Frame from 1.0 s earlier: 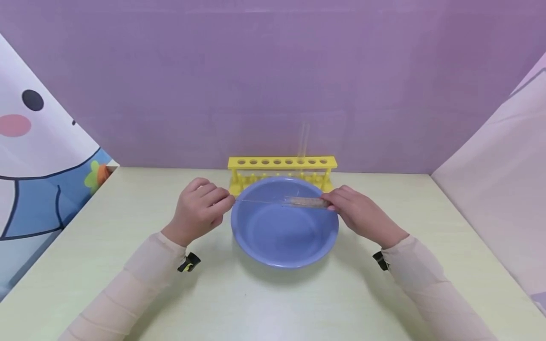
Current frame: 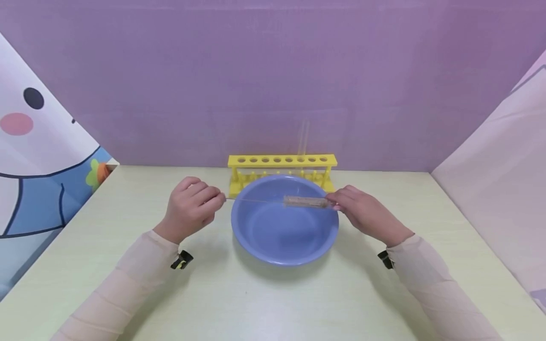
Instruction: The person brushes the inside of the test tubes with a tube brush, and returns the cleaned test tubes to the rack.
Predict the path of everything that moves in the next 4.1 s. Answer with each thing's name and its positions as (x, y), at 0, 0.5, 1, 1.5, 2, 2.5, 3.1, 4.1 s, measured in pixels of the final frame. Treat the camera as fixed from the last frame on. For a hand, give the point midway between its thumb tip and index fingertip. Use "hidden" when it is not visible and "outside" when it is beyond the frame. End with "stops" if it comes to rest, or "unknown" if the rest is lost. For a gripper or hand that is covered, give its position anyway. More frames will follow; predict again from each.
wire tube brush with tan bristles: (276, 201) (272, 202) (266, 202) (261, 202) (257, 201) (255, 201) (243, 197) (244, 201)
clear glass test tube: (321, 204) (324, 204) (327, 206) (329, 205) (330, 205) (332, 207) (340, 201) (357, 157)
left hand: (217, 196) (213, 197) (206, 196) (199, 195) (195, 194) (192, 194) (180, 192) (186, 197)
right hand: (329, 206) (332, 208) (334, 210) (336, 210) (339, 210) (341, 212) (350, 206) (355, 164)

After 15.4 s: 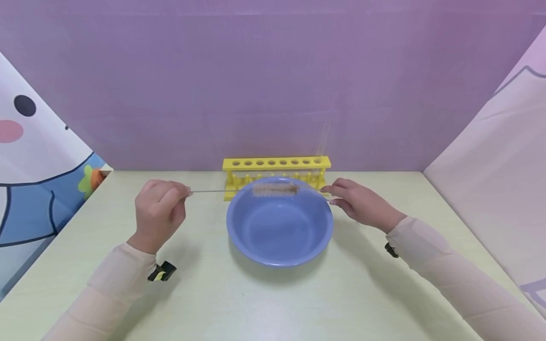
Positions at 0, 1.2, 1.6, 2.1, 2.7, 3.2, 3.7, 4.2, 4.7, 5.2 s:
wire tube brush with tan bristles: (245, 190) (246, 191) (247, 192) (254, 199) (259, 199) (262, 198) (265, 198) (267, 196) stops
left hand: (180, 192) (183, 192) (184, 190) (193, 192) (201, 194) (206, 196) (208, 200) (212, 200) (217, 201) (220, 197)

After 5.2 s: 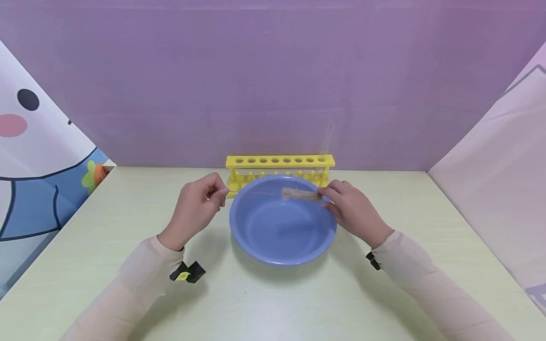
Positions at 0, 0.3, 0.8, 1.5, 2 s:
wire tube brush with tan bristles: (275, 193) (276, 193) (277, 193) (284, 195) (288, 197)
left hand: (223, 195) (225, 193) (227, 192) (236, 194) (241, 195)
right hand: (319, 201) (318, 201) (316, 201) (309, 203) (306, 203)

